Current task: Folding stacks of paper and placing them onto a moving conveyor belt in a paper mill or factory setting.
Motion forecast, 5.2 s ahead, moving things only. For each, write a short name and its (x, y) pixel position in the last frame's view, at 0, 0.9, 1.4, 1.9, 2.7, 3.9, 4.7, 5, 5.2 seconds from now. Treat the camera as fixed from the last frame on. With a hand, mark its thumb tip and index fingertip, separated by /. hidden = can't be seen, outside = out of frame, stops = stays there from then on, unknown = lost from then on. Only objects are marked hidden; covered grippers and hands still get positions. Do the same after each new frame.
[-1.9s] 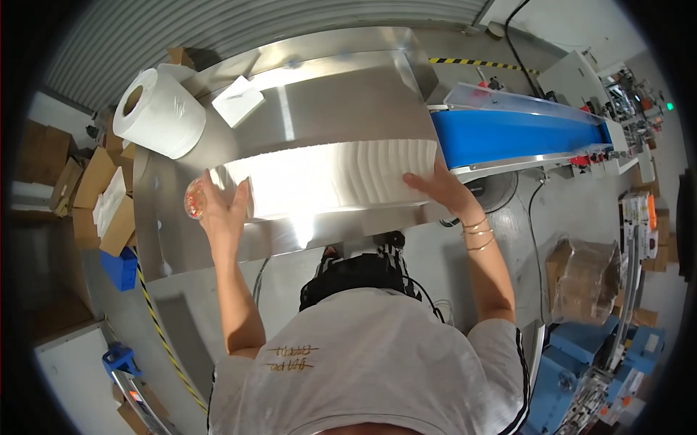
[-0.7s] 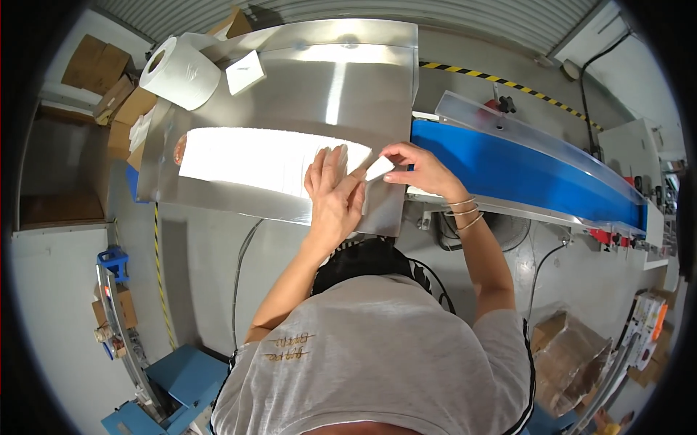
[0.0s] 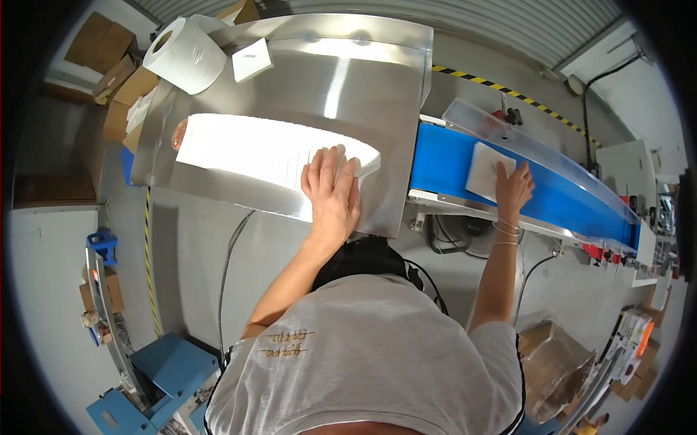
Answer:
row of folded white napkins: (274, 151) (270, 149) (261, 150) (261, 146) (256, 146) (248, 146) (243, 146) stops
white napkin bundle: (489, 172) (614, 203) (614, 203) (614, 203) hidden hidden hidden hidden hidden
white napkin bundle: hidden (511, 176) (560, 193) (560, 193) (560, 193) hidden hidden hidden hidden
white napkin bundle: hidden hidden (437, 158) (533, 182) (533, 182) (533, 182) hidden hidden hidden
white napkin bundle: hidden hidden hidden (347, 139) (573, 210) (573, 210) (573, 210) (573, 210) hidden
white napkin bundle: hidden hidden hidden hidden (332, 157) (595, 219) stops
white napkin bundle: hidden hidden hidden hidden hidden (468, 163) (571, 195) stops
white napkin bundle: hidden hidden hidden hidden hidden hidden (482, 170) (507, 180) (507, 180)
white napkin bundle: hidden hidden hidden hidden hidden hidden (178, 155) (250, 158) (384, 157)
left hand: (350, 184)/(354, 161) (339, 181)/(348, 160) (329, 180)/(329, 156) (337, 184)/(343, 168) (328, 181)/(333, 164) (309, 176)/(315, 158) (301, 176)/(306, 157) (307, 176)/(306, 159) (291, 170)/(287, 150)
right hand: (504, 163)/(523, 165) (474, 154)/(490, 141) (454, 149)/(450, 150) (365, 173)/(360, 148) (369, 166)/(369, 149) (459, 149)/(483, 135) (457, 147)/(475, 134) (339, 163)/(338, 139) (426, 145)/(425, 144)

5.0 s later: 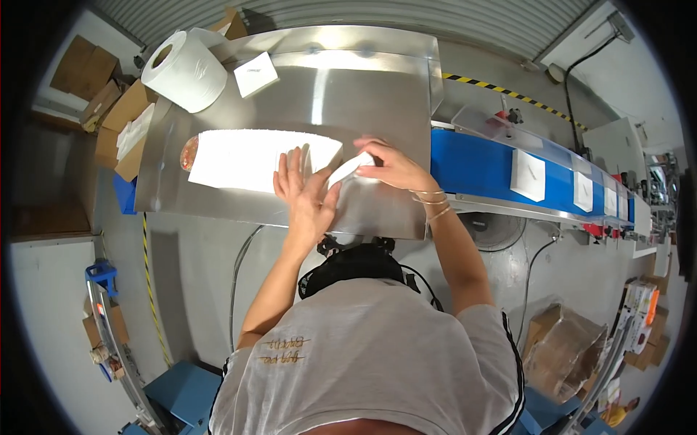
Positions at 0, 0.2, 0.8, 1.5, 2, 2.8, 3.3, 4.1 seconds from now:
row of folded white napkins: (261, 160) (257, 162) (255, 159) (250, 161) (249, 159) (246, 160) (240, 159) (237, 160)
white napkin bundle: (351, 169) (418, 164) (540, 157) (540, 157) (540, 157) (540, 157) (540, 157) hidden
white napkin bundle: hidden hidden (322, 157) (574, 169) stops
white napkin bundle: hidden hidden hidden (320, 157) (444, 158) (537, 175) stops
white napkin bundle: hidden hidden hidden hidden hidden (427, 157) (497, 161) (497, 161)
white napkin bundle: hidden hidden hidden hidden hidden hidden (291, 151) (562, 157)
left hand: (331, 188)/(330, 171) (314, 184)/(310, 164) (322, 187)/(324, 170) (307, 187)/(314, 170) (297, 182)/(295, 160) (288, 182)/(285, 161) (293, 183)/(297, 166) (286, 183)/(291, 167)
right hand: (360, 173)/(356, 149) (436, 149)/(433, 148) (348, 176)/(342, 155) (362, 168)/(357, 141) (460, 148)/(463, 155) (446, 145)/(452, 158) (336, 165)/(331, 141) (347, 167)/(345, 137)

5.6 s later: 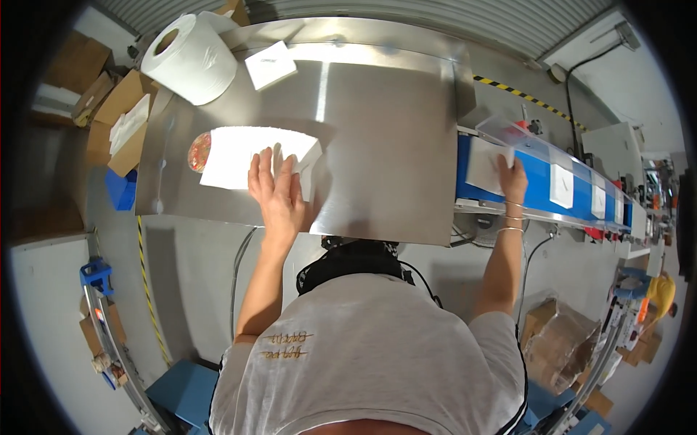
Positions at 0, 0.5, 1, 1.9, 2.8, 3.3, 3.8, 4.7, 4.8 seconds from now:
row of folded white napkins: (257, 159) (254, 155) (253, 158) (249, 157) (244, 159) (243, 151) stops
white napkin bundle: (488, 166) (555, 185) (555, 185) (555, 185) (555, 185) hidden hidden hidden hidden
white napkin bundle: hidden (345, 168) (490, 164) (599, 203) (599, 203) (599, 203) hidden hidden hidden
white napkin bundle: hidden hidden hidden (481, 161) (596, 201) (596, 201) (596, 201) hidden hidden
white napkin bundle: hidden hidden hidden hidden (473, 158) (603, 201) stops
white napkin bundle: hidden hidden hidden hidden hidden (219, 162) (482, 160) (552, 182) (552, 182)
white napkin bundle: hidden hidden hidden hidden hidden hidden hidden (338, 157) (364, 156)
left hand: (292, 179)/(292, 160) (297, 177)/(295, 159) (284, 179)/(284, 160) (277, 178)/(277, 158) (262, 176)/(261, 157) (276, 172)/(271, 158) (254, 175)/(252, 154) (246, 166)/(241, 148) (243, 166)/(240, 148)
right hand: (500, 157)/(510, 158) (326, 162)/(323, 143) (496, 152)/(519, 151) (496, 156)/(512, 153) (487, 152)/(498, 152) (298, 161)/(292, 138) (498, 149)/(506, 149) (368, 141)/(370, 137) (392, 142)/(393, 138)

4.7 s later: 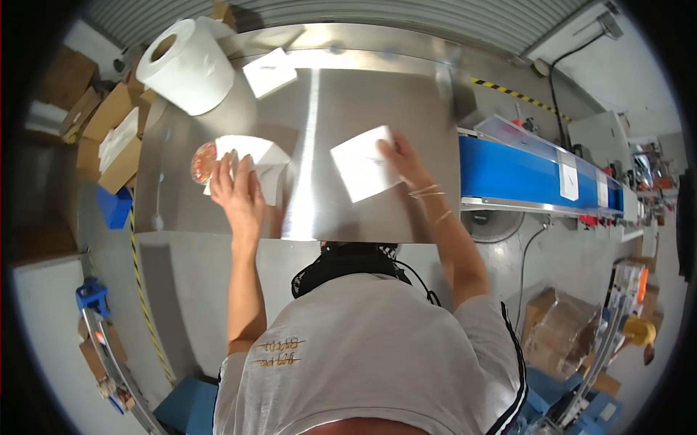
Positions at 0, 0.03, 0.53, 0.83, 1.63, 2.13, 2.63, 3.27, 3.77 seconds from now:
row of folded white napkins: (248, 163) (251, 160) (236, 159) (240, 152) (232, 159) (232, 155) (398, 166) (436, 182) (442, 180)
white napkin bundle: (366, 163) (385, 162) (617, 205) (617, 205) (617, 205) (617, 205) (617, 205) hidden hidden
white napkin bundle: hidden hidden (253, 158) (246, 166) (637, 216) stops
white napkin bundle: hidden hidden hidden hidden hidden (293, 165) (490, 173) (568, 185) (568, 185)
left hand: (257, 173)/(252, 155) (254, 174)/(250, 155) (260, 178)/(263, 162) (267, 178)/(264, 159) (253, 176)/(253, 161) (257, 176)/(218, 154) (347, 187)/(337, 165) (405, 206)/(415, 189) (411, 207)/(414, 193)
right hand: (377, 146)/(377, 143) (399, 147)/(399, 143) (411, 143)/(419, 122) (290, 165)/(286, 144) (422, 144)/(431, 127) (309, 161)/(308, 148) (496, 161)/(495, 164) (459, 189)/(461, 165) (434, 194)/(431, 178)

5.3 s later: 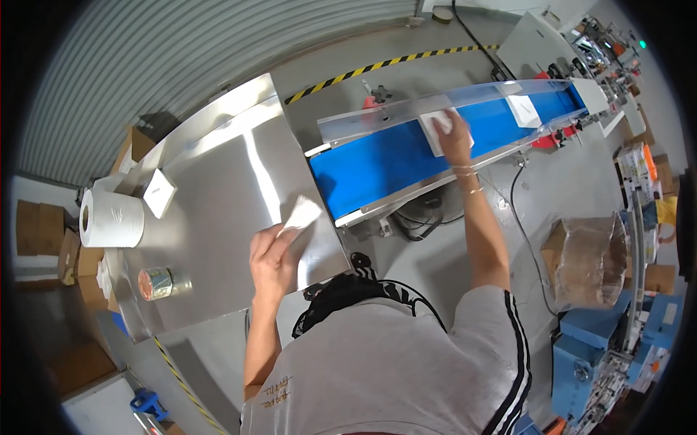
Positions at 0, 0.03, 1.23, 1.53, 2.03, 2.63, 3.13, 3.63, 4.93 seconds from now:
row of folded white napkins: (302, 215) (310, 217) (539, 148) (539, 148) hidden hidden hidden hidden hidden
white napkin bundle: (444, 132) (568, 116) (568, 116) (568, 116) hidden hidden hidden hidden hidden
red can: hidden hidden outside outside outside outside outside outside (495, 430)
left hand: (282, 247)/(292, 232) (290, 244)/(301, 230) (333, 216)/(335, 209) (339, 228)/(343, 223) (357, 317)/(362, 315) (410, 411)/(414, 409) outside outside outside
right hand: (429, 122)/(437, 114) (418, 128)/(420, 121) (465, 200)/(471, 199) (385, 276)/(385, 280) (348, 346)/(350, 348) (377, 399)/(377, 397) outside outside outside

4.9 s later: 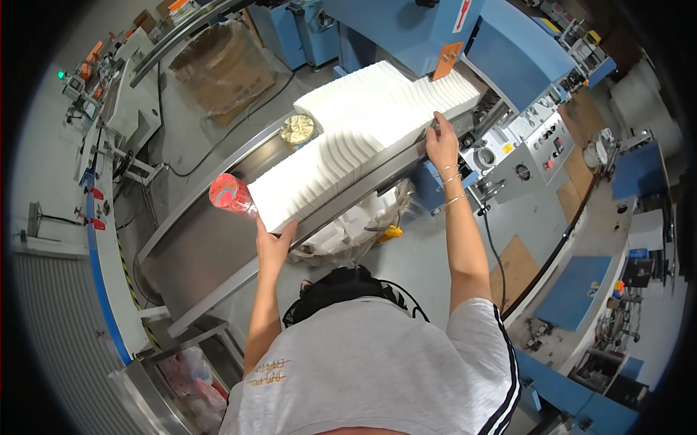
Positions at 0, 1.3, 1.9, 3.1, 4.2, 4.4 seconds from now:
red can: (232, 195) (232, 195) (232, 195) (218, 187) (385, 132) (385, 132)
row of folded white napkins: (340, 158) (335, 162) (323, 165) (243, 218) (237, 222) (231, 233)
left hand: (293, 222)/(268, 208) (290, 225)/(271, 208) (278, 202)/(272, 192) (205, 264)/(205, 252) (194, 265)/(198, 262) (196, 265)/(196, 258)
right hand: (428, 130)/(438, 113) (417, 121)/(423, 122) (389, 136)/(407, 134) (220, 200)/(218, 173) (297, 143)/(324, 147) (285, 175)/(322, 169)

